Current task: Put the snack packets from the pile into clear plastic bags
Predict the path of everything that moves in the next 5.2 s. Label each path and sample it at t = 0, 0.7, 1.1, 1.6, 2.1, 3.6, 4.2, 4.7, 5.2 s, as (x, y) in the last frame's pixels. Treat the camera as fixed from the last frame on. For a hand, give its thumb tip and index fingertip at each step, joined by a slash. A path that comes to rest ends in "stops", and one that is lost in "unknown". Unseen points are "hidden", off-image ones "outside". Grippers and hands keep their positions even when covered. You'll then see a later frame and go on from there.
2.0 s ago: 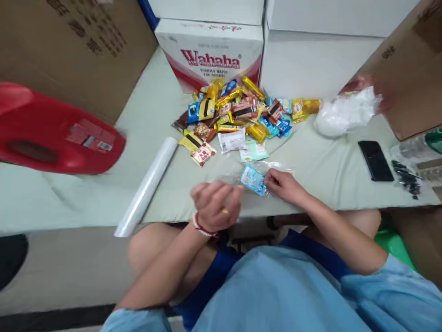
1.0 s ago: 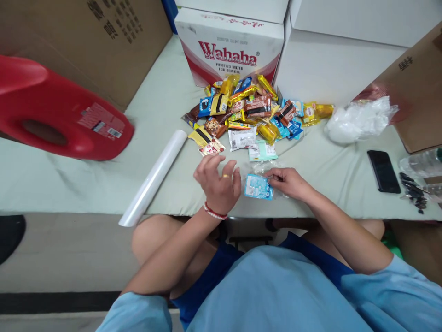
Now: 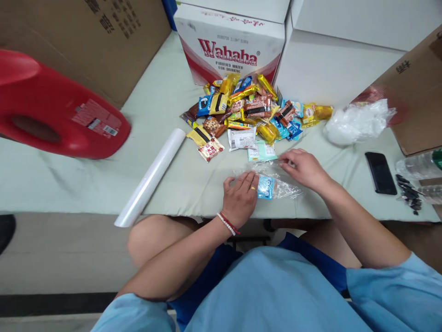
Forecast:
light blue snack packet: (264, 187) (261, 186) (257, 186) (253, 184) (262, 188) (263, 199) (418, 117) hidden hidden
clear plastic wrap sheet: (269, 181) (261, 181) (253, 182) (252, 182) (262, 186) (263, 195) (419, 116) hidden hidden
left hand: (255, 188)/(261, 177) (255, 187)/(250, 178) (248, 185)/(242, 177) (241, 180)/(238, 178) (256, 188)/(264, 187) (267, 224)/(279, 215) (244, 185)/(245, 178) stops
right hand: (280, 165)/(277, 162) (262, 172)/(259, 173) (256, 199)/(249, 186) (259, 196)/(246, 188) (272, 198)/(261, 191) (274, 201)/(265, 191) (405, 128)/(430, 116) unknown

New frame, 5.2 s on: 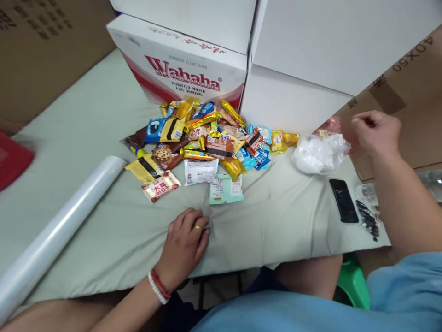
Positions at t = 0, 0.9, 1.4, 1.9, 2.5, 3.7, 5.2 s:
clear plastic wrap sheet: hidden (206, 213) (221, 206) (173, 221) (189, 215) (216, 216) (225, 219)
left hand: (205, 229)/(208, 223) (193, 219)/(187, 215) (183, 224)/(174, 220) (159, 224)/(159, 215) (163, 216)/(161, 212) (187, 227)/(184, 220) (186, 236)/(176, 220)
right hand: (341, 127)/(342, 121) (208, 232)/(223, 223) (259, 220)/(272, 211) (207, 236)/(212, 220) (233, 187)/(235, 179) (242, 210)/(250, 204) (265, 206)/(271, 201)

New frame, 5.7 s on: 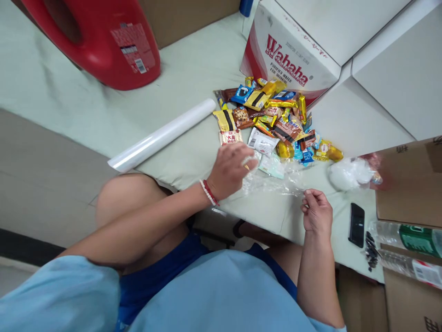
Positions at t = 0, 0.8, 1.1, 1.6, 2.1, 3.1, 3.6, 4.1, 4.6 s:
clear plastic wrap sheet: (274, 180) (278, 187) (270, 175) (257, 173) (263, 181) (268, 187) (266, 188) (269, 188) (275, 190)
left hand: (245, 167)/(252, 165) (259, 173)/(253, 182) (253, 156)/(248, 165) (234, 147)/(230, 152) (241, 155)/(239, 159) (246, 156)/(245, 159) (247, 155)/(246, 158) (248, 156)/(248, 158) (250, 155)/(249, 158)
right hand: (305, 190)/(309, 193) (325, 187)/(325, 184) (271, 202)/(274, 192) (279, 204)/(272, 198) (273, 215)/(262, 208) (282, 198)/(282, 196) (284, 199)/(285, 195) (277, 201)/(277, 190) (265, 223)/(261, 227)

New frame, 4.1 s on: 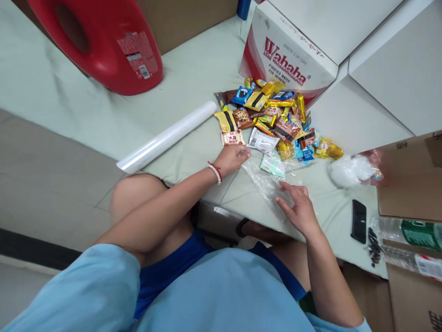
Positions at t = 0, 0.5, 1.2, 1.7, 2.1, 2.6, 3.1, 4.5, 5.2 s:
clear plastic wrap sheet: (271, 186) (277, 187) (273, 187) (267, 192) (273, 198) (261, 200) (262, 198) (252, 199) (250, 195)
brown snack packet: (286, 129) (286, 129) (286, 129) (286, 129) (286, 129) (286, 129) (286, 129) (258, 188) (271, 187)
left hand: (249, 155)/(249, 157) (252, 154)/(251, 158) (251, 152)/(250, 155) (246, 148)/(242, 143) (252, 172)/(262, 173) (255, 179)/(258, 174) (255, 180)/(255, 165) (251, 177)/(253, 165) (247, 176)/(251, 162)
right hand: (279, 198)/(278, 188) (267, 219)/(264, 224) (282, 203)/(282, 206) (237, 205)/(235, 206) (235, 196)/(231, 190) (284, 187)/(290, 176) (298, 171)/(297, 172) (262, 197)/(259, 181) (275, 184)/(269, 187)

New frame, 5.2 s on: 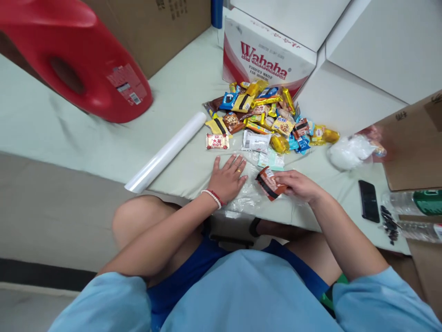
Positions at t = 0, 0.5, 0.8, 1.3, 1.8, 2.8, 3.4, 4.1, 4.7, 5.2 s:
clear plastic wrap sheet: (253, 194) (253, 196) (248, 197) (257, 196) (258, 197) (254, 196) (253, 196) (251, 193) (260, 189) (254, 176)
brown snack packet: (271, 183) (267, 179) (260, 184) (261, 186) (261, 186) (261, 186) (258, 187) (266, 189) stops
brown snack packet: (232, 121) (232, 121) (232, 121) (230, 122) (229, 120) (261, 183) (257, 183) (266, 184) stops
left hand: (246, 176)/(248, 162) (249, 178)/(248, 161) (249, 177)/(248, 161) (248, 178)/(248, 163) (247, 177)/(247, 162) (246, 178)/(248, 163) (246, 177)/(247, 162) (239, 175)/(240, 158) (235, 233)/(249, 207) (234, 167)/(226, 173)
right hand: (274, 178)/(270, 182) (269, 188)/(263, 174) (266, 195)/(258, 182) (230, 126)/(224, 122) (253, 135)/(248, 136) (270, 182)/(273, 173) (262, 192)/(256, 178) (269, 203)/(268, 180) (285, 208)/(281, 209) (276, 178)/(276, 183)

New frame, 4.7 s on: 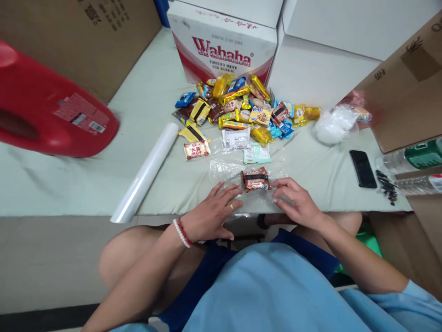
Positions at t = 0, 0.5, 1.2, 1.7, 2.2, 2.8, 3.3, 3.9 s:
clear plastic wrap sheet: (250, 186) (241, 174) (236, 171) (247, 169) (250, 174) (246, 174) (245, 175) (258, 173)
brown snack packet: (256, 184) (256, 184) (263, 181) (261, 179) (251, 176) (251, 175) (249, 176) (257, 173)
brown snack packet: (256, 178) (256, 178) (263, 178) (262, 175) (251, 173) (251, 171) (249, 171) (256, 170)
left hand: (235, 235)/(243, 207) (219, 170)/(213, 178) (258, 186)/(265, 178) (254, 185)/(261, 177) (253, 184)/(254, 186) (235, 173)/(242, 176) (232, 178)/(229, 175) (252, 178)/(257, 173)
right hand: (277, 199)/(273, 201) (263, 171)/(266, 176) (267, 171)/(269, 175) (251, 151)/(251, 148) (261, 184)/(257, 188) (258, 181)/(246, 179) (256, 186)/(243, 180) (271, 170)/(263, 166)

